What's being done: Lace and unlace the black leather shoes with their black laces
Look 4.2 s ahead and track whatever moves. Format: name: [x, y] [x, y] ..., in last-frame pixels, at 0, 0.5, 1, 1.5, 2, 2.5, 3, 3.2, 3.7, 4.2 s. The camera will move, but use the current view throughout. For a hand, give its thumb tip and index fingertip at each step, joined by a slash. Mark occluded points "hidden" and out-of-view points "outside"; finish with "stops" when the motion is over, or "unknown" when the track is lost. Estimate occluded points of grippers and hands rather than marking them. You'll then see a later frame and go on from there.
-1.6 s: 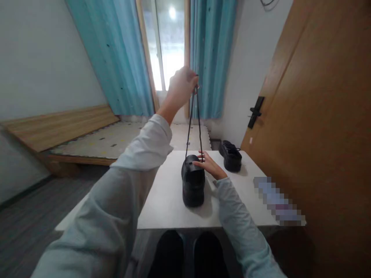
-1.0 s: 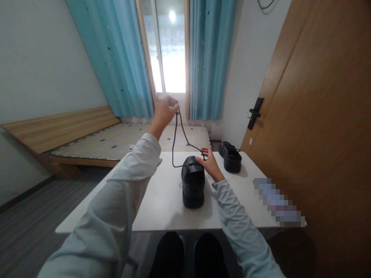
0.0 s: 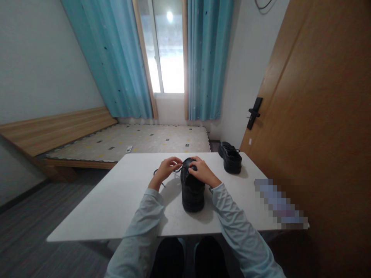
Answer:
black shoelace: [173, 170] [173, 170] [176, 170] [178, 165] [187, 158] [198, 160] stops
left hand: [183, 165]/[181, 165] [183, 169]/[183, 168] [184, 170]/[185, 168] [172, 164]/[176, 162] [178, 162]/[181, 159] [183, 161]/[184, 158] [186, 162]/[185, 165] [184, 162]/[183, 166] [192, 165]/[196, 163] [192, 170]/[199, 168]
right hand: [189, 169]/[187, 169] [190, 165]/[186, 168] [188, 169]/[187, 170] [194, 163]/[193, 165] [208, 150]/[208, 153] [224, 142]/[224, 146] [214, 146]/[215, 149] [216, 146]/[217, 147] [226, 143]/[225, 143] [211, 153]/[208, 153]

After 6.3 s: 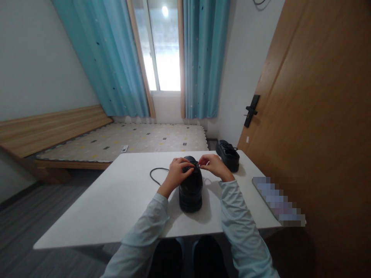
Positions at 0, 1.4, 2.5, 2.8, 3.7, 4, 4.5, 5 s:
black shoelace: [195, 164] [187, 160] [175, 167] [181, 170] [183, 171] [183, 171] [184, 170] [185, 168]
left hand: [193, 169]/[194, 167] [178, 155]/[178, 157] [175, 156]/[176, 157] [184, 170]/[182, 168] [185, 173]/[183, 172] [186, 173]/[184, 171] [186, 171]/[184, 169] [185, 165]/[183, 167]
right hand: [200, 167]/[198, 166] [200, 164]/[201, 164] [185, 175]/[189, 172] [185, 176]/[188, 172] [189, 173]/[186, 172] [186, 173]/[186, 172] [185, 172]/[186, 172] [188, 171]/[188, 172]

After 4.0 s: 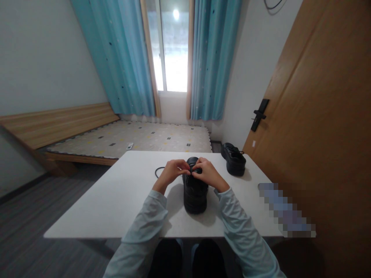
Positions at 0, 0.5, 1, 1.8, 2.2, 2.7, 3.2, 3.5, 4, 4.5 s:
black shoelace: [188, 171] [189, 170] [190, 168] [194, 165] [196, 166] [196, 166] [195, 168] [191, 167] [185, 169] [186, 168]
left hand: [191, 173]/[189, 171] [191, 171]/[189, 169] [191, 165]/[188, 167] [192, 166]/[187, 171] [194, 168]/[193, 169] [193, 168]/[191, 170] [191, 169]/[189, 172] [175, 165]/[174, 166] [166, 173]/[163, 172] [170, 179]/[174, 177]
right hand: [191, 173]/[191, 172] [190, 172]/[190, 172] [193, 171]/[193, 172] [201, 165]/[203, 166] [202, 166]/[205, 168] [204, 168]/[207, 169] [206, 174]/[211, 174] [204, 184]/[209, 180] [203, 181]/[205, 176] [201, 179]/[201, 174]

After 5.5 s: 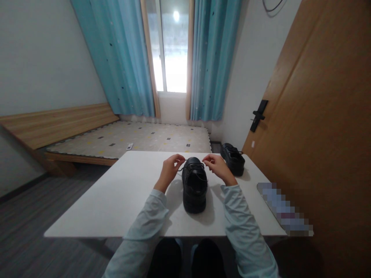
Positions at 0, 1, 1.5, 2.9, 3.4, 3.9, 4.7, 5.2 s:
black shoelace: [192, 164] [198, 164] [200, 164] [208, 157] [203, 158] [202, 159] stops
left hand: [185, 161]/[185, 161] [198, 161]/[199, 160] [204, 161]/[203, 159] [200, 172]/[202, 171] [200, 172]/[202, 172] [199, 172]/[202, 171] [198, 171]/[202, 169] [196, 164]/[196, 165]
right hand: [204, 162]/[203, 163] [202, 159]/[202, 161] [202, 162]/[201, 163] [229, 151]/[229, 151] [206, 164]/[206, 164] [205, 166]/[204, 168] stops

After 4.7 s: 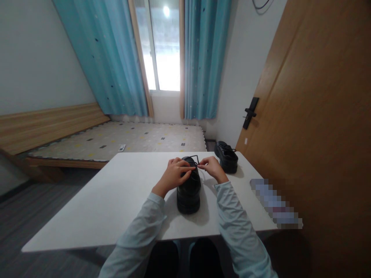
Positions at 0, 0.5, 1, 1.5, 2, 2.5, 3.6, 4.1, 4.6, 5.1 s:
black shoelace: [195, 159] [194, 160] [193, 162] [193, 162] [193, 161] [189, 163] [187, 164] [188, 162] [187, 163] [177, 164]
left hand: [191, 172]/[195, 169] [188, 165]/[189, 166] [190, 167]/[189, 167] [192, 170]/[191, 168] [189, 167]/[189, 167] [181, 162]/[178, 165] [177, 153]/[176, 157] [177, 153]/[176, 157] [171, 151]/[172, 154] [150, 146]/[151, 149]
right hand: [198, 167]/[198, 167] [197, 168]/[198, 168] [198, 168]/[196, 168] [199, 168]/[197, 169] [196, 163]/[198, 163] [198, 163]/[199, 161] [195, 158]/[196, 161] [195, 157]/[194, 159] [195, 158]/[196, 160] [198, 165]/[198, 165]

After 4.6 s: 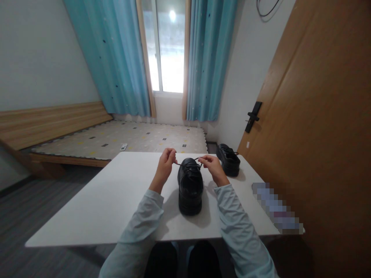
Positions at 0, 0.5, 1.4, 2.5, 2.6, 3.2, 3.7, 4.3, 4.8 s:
black shoelace: [190, 164] [181, 164] [182, 164] [186, 169] [186, 168] [186, 169] [186, 170] [187, 170] [187, 167]
left hand: [175, 151]/[175, 155] [155, 145]/[155, 148] [181, 160]/[180, 160] [183, 171]/[183, 171] [183, 172]/[183, 170] [183, 172]/[182, 172] [183, 172]/[183, 173] [184, 172]/[184, 173] [183, 164]/[183, 165]
right hand: [199, 159]/[199, 161] [201, 166]/[201, 166] [187, 170]/[189, 169] [190, 164]/[188, 168] [189, 166]/[188, 168] [191, 164]/[189, 167] [190, 169]/[189, 169] [190, 172]/[188, 171] [192, 167]/[191, 168]

